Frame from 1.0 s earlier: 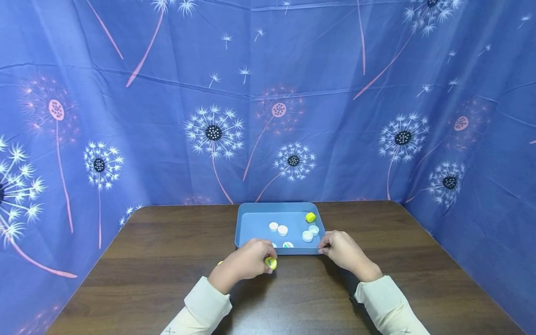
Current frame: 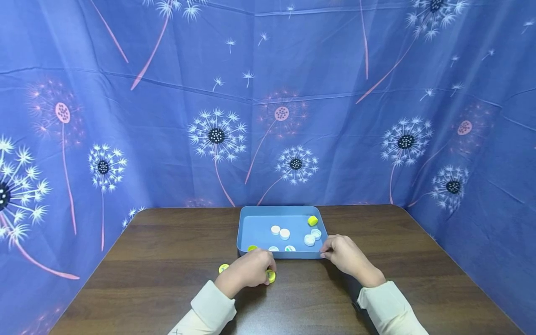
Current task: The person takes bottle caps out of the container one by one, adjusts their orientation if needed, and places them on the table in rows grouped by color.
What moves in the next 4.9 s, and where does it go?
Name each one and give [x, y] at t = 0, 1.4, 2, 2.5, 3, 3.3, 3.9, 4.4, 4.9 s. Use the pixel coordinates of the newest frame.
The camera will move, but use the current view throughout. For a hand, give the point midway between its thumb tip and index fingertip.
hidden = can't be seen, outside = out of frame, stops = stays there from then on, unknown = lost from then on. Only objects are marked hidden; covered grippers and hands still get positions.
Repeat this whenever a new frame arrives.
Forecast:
yellow bottle cap: [252, 248] [252, 248] [252, 248] [252, 248] [253, 247] [253, 246] [254, 246] [254, 240] [255, 231]
left hand: [275, 282] [268, 246] [267, 225] [265, 242] [260, 250] [259, 250] [256, 249] [259, 243] [262, 233]

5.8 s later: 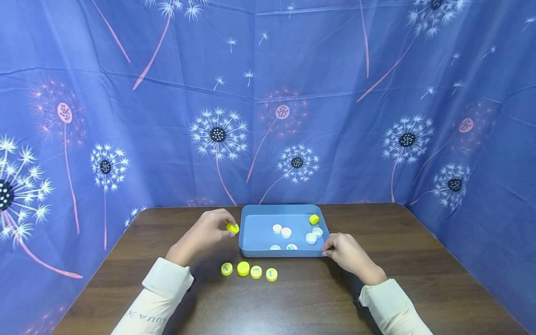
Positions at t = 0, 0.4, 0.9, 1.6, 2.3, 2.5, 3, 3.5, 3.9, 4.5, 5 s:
yellow bottle cap: [233, 228] [221, 244] [218, 261] [216, 267] stops
left hand: [238, 233] [227, 245] [222, 267] [217, 273] [217, 273] [217, 273] [222, 266] [242, 238] [265, 227] [281, 234] [281, 246]

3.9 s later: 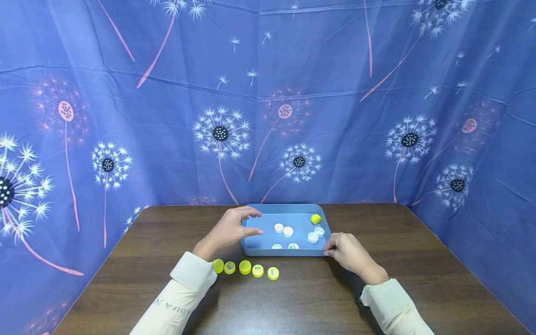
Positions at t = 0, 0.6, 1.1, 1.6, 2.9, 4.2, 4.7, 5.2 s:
white bottle cap: [276, 247] [276, 247] [276, 247] [275, 246] [271, 242] [233, 249] [221, 274] [217, 280]
left hand: [267, 226] [284, 234] [283, 245] [282, 245] [278, 243] [236, 255] [224, 280] [219, 288]

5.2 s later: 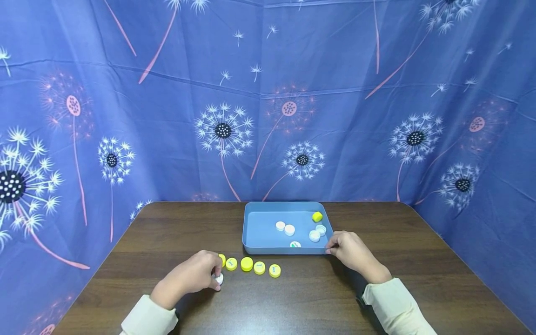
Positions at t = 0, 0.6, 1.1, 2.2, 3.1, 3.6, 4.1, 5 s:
left hand: [221, 287] [220, 288] [220, 288] [257, 245] [251, 251] stops
right hand: [333, 252] [333, 252] [333, 253] [333, 254] [331, 251] [315, 235] [296, 226] [293, 234]

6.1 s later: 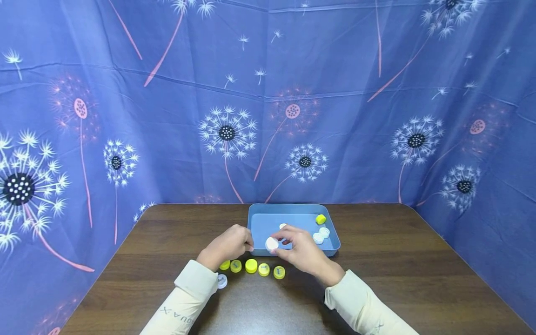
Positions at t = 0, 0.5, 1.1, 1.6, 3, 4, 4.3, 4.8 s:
white bottle cap: [271, 244] [240, 281] [236, 286] stops
right hand: [275, 249] [243, 286] [241, 293] [240, 292] [285, 239] [325, 242] stops

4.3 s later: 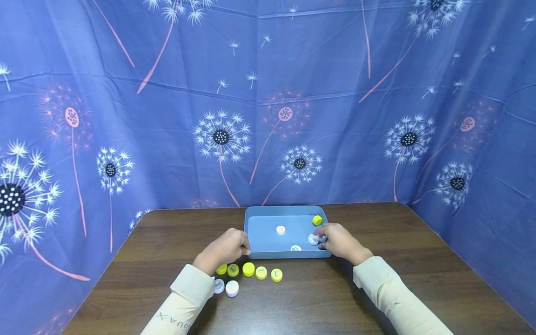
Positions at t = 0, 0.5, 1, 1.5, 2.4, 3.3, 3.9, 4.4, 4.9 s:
white bottle cap: [313, 239] [312, 237] [312, 240] [314, 238] [314, 234] [289, 245] [267, 273] [255, 289] [249, 292]
right hand: [322, 243] [319, 241] [318, 245] [321, 242] [318, 236] [292, 249] [270, 278] [259, 294] [254, 300]

